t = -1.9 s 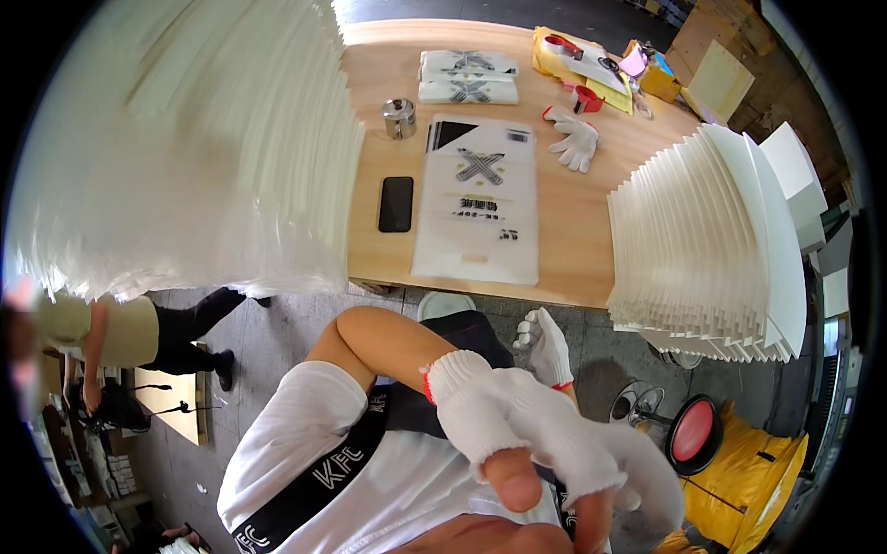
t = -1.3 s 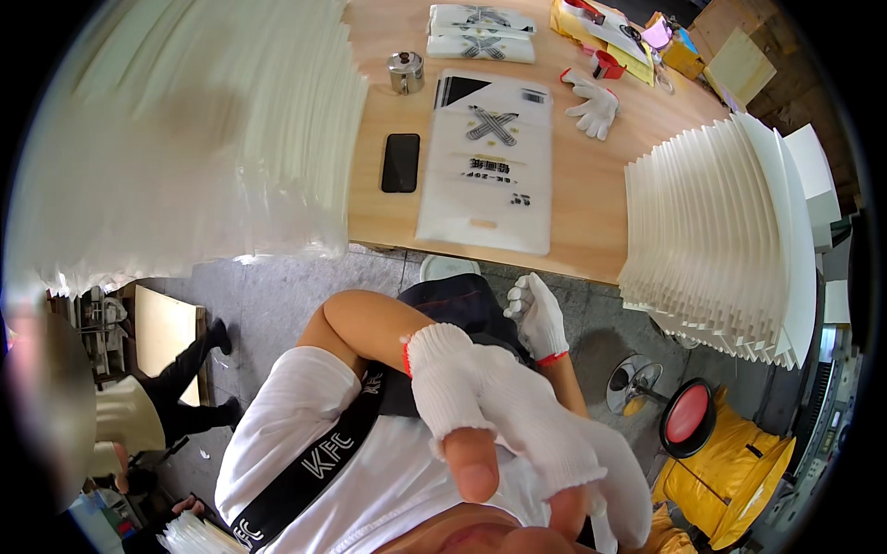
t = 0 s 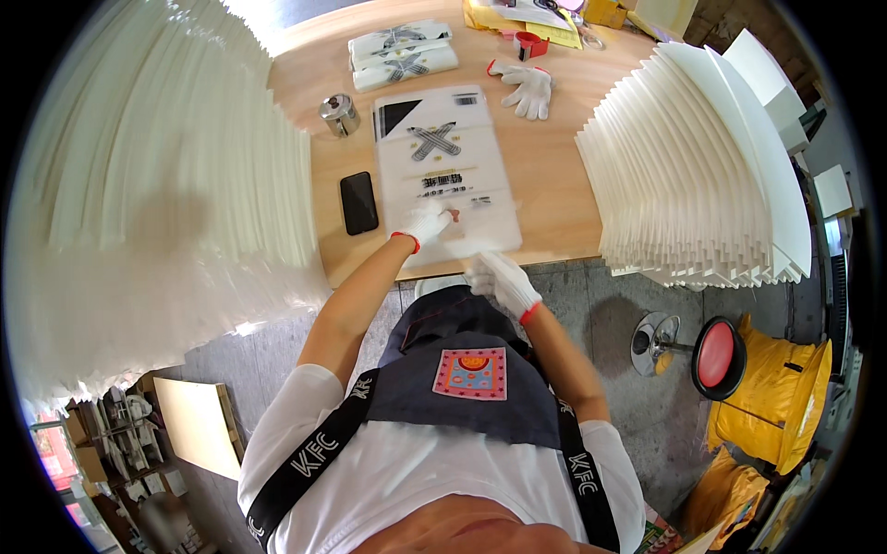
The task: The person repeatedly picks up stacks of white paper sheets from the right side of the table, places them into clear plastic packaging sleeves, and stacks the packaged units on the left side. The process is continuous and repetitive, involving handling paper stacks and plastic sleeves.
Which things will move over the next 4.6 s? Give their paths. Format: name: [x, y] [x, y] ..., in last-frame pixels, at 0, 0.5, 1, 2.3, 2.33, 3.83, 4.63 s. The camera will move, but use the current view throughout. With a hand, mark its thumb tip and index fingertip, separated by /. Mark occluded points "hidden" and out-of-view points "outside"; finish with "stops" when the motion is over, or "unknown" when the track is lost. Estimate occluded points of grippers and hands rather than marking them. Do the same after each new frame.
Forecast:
clear printed plastic sleeve: [443, 169] [443, 170] [444, 163] [498, 198] [498, 198] [469, 208] [453, 216]
stack of white paper sheets: [769, 152] [769, 152] [769, 152] [752, 211] [740, 229] [517, 252] [462, 239]
left hand: [452, 216]/[453, 219] [442, 157]/[447, 143] [460, 176]/[463, 159] [699, 174]/[689, 174] [694, 172]/[685, 175] [494, 327]/[504, 323] [481, 297]/[491, 293]
right hand: [486, 250]/[477, 260] [480, 241]/[481, 258] [436, 219]/[431, 208] [734, 291]/[758, 259] [750, 295]/[772, 267] [547, 253]/[531, 249] [505, 279]/[522, 259]

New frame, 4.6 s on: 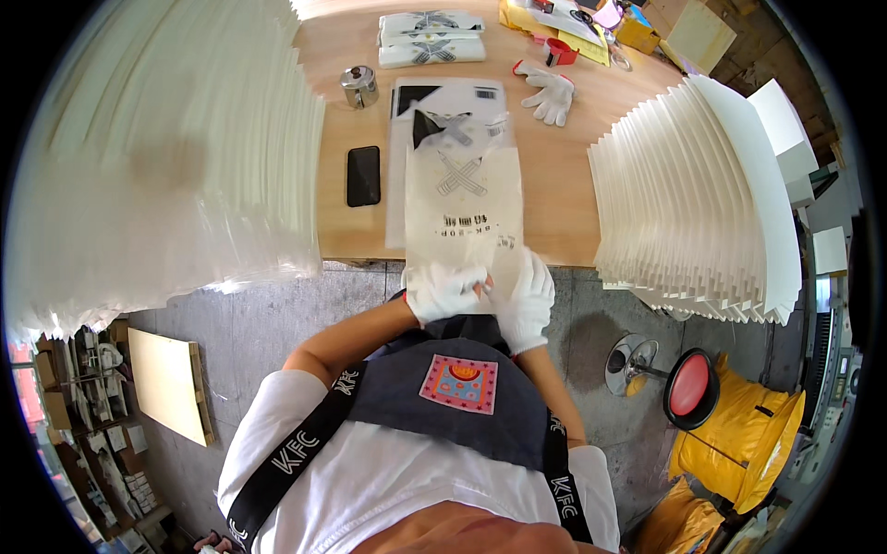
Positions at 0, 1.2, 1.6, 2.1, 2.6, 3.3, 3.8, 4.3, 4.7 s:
clear printed plastic sleeve: [464, 201] [456, 207] [442, 202] [457, 206] [460, 211] outside hidden hidden hidden
stack of white paper sheets: [464, 229] [456, 199] [443, 194] [454, 196] [457, 198] outside hidden hidden hidden
left hand: [474, 289]/[484, 287] [382, 264]/[375, 260] [390, 310]/[397, 305] [424, 299]/[430, 299] [396, 253]/[392, 256] unknown
right hand: [500, 275]/[519, 258] [521, 273]/[515, 280] [487, 258]/[476, 257] [502, 274]/[497, 276] [522, 275]/[512, 285] outside unknown

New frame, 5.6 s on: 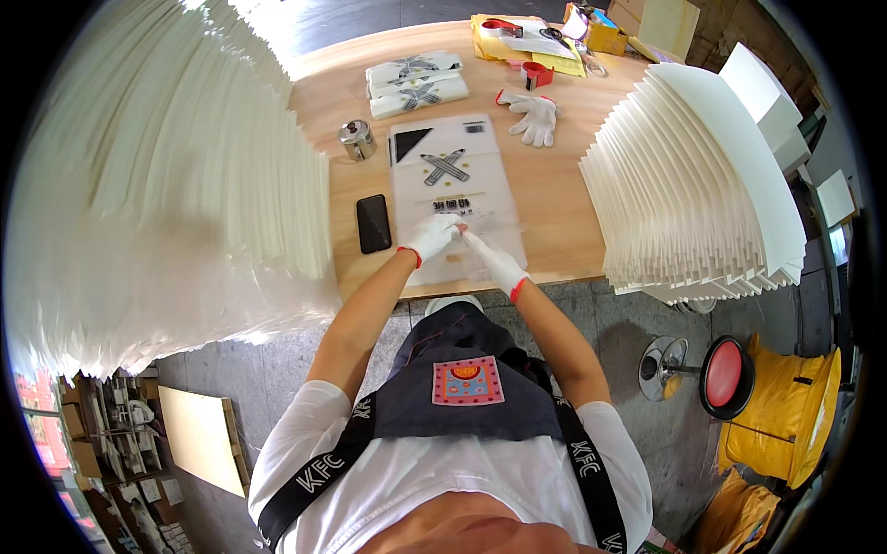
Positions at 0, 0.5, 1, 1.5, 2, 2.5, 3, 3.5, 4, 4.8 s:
clear printed plastic sleeve: [452, 197] [455, 190] [454, 192] [519, 183] [519, 183] [519, 183] [519, 183] [446, 190] [391, 194] [467, 201]
stack of white paper sheets: [755, 159] [755, 159] [755, 159] [747, 164] [752, 154] [641, 199] [569, 247] [507, 242] [506, 272] [502, 228]
left hand: [458, 228]/[460, 228] [462, 184]/[466, 178] [466, 199]/[464, 177] [564, 205]/[576, 171] [701, 221]/[707, 225] [581, 185]/[588, 178] [477, 244]/[468, 197] [469, 182]/[480, 162] [405, 187]/[416, 166] [538, 280]/[554, 277]
right hand: [473, 234]/[465, 243] [485, 252]/[489, 267] [454, 253]/[450, 230] [754, 270]/[766, 253] [786, 259]/[790, 245] [725, 271]/[727, 235] [576, 298]/[583, 287] [532, 298]/[545, 291] [538, 308]/[549, 302] [516, 254]/[520, 243]

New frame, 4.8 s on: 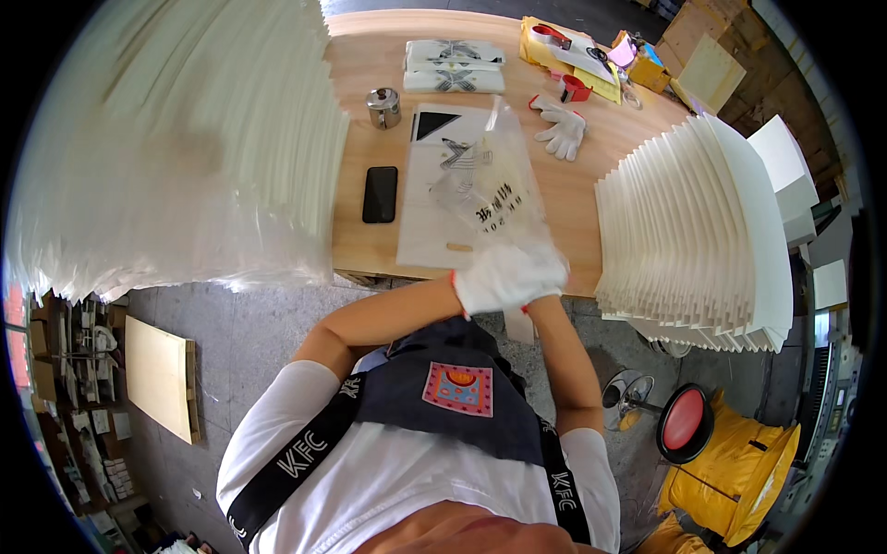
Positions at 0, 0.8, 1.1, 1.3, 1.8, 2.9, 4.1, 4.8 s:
clear printed plastic sleeve: [492, 194] [475, 222] [471, 265] [475, 255] [459, 227] [470, 232] outside hidden
stack of white paper sheets: [506, 229] [468, 261] [468, 267] [471, 254] [458, 219] [469, 223] outside hidden
left hand: [538, 287]/[555, 288] [412, 269]/[407, 264] [399, 335]/[395, 335] [397, 309]/[395, 308] [356, 302]/[351, 300] [413, 332]/[413, 336] [249, 75]/outside unknown
right hand: [516, 258]/[522, 247] [525, 317]/[531, 313] [506, 386]/[516, 388] [520, 340]/[515, 361] [499, 269]/[489, 264] [517, 278]/[509, 278] [504, 99]/[509, 47] unknown

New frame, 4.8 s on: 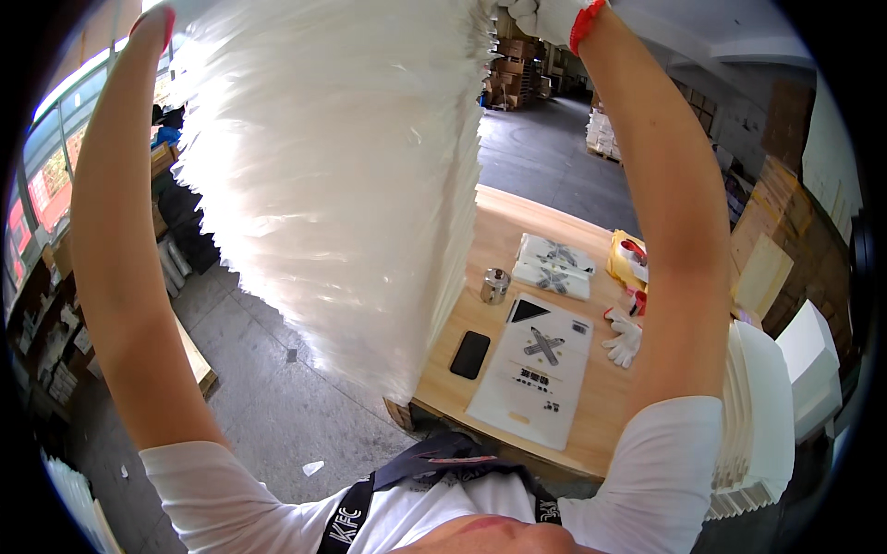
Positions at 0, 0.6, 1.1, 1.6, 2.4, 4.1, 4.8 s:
clear printed plastic sleeve: [535, 368] [535, 368] [550, 369] [556, 370] [565, 370] [560, 381] [560, 381]
stack of white paper sheets: [769, 402] [769, 402] [769, 402] [769, 402] [769, 402] [702, 451] [621, 450]
left hand: [194, 19]/[202, 12] [353, 422]/[353, 429] [521, 420]/[519, 412] [532, 398]/[533, 398] [568, 381]/[576, 380] [691, 400]/[688, 406] [541, 420]/[564, 381]
right hand: outside [570, 388]/[558, 402] [541, 470]/[530, 477] [544, 419]/[534, 426] [546, 390]/[554, 388] [731, 500]/[753, 480] [615, 475]/[619, 469]

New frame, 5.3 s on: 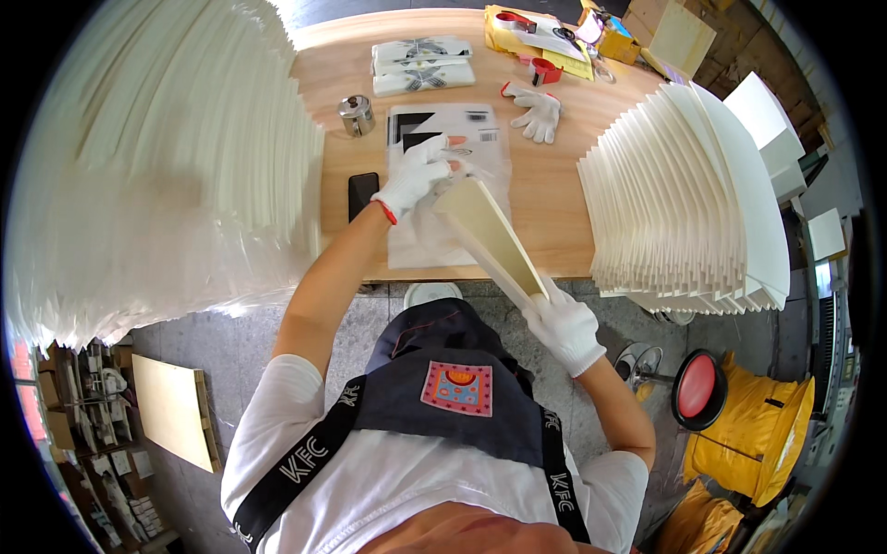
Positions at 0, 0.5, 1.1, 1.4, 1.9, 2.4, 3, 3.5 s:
clear printed plastic sleeve: [450, 173] [507, 211] [452, 217] [462, 226] [465, 252] [469, 242] [477, 265] [472, 228]
stack of white paper sheets: [496, 249] [517, 252] [457, 255] [463, 256] [465, 254] [470, 231] [477, 251] [474, 214]
left hand: [454, 164]/[464, 146] [481, 334]/[495, 338] [470, 287]/[481, 283] [405, 291]/[401, 285] [420, 319]/[413, 319] [400, 334]/[396, 332] [422, 226]/[422, 232] [407, 302]/[411, 297]
right hand: [530, 311]/[542, 308] [554, 249]/[538, 243] [490, 291]/[500, 273] [521, 294]/[528, 293] [506, 338]/[515, 344] [546, 298]/[544, 304] [539, 311]/[527, 304] [515, 288]/[509, 288]

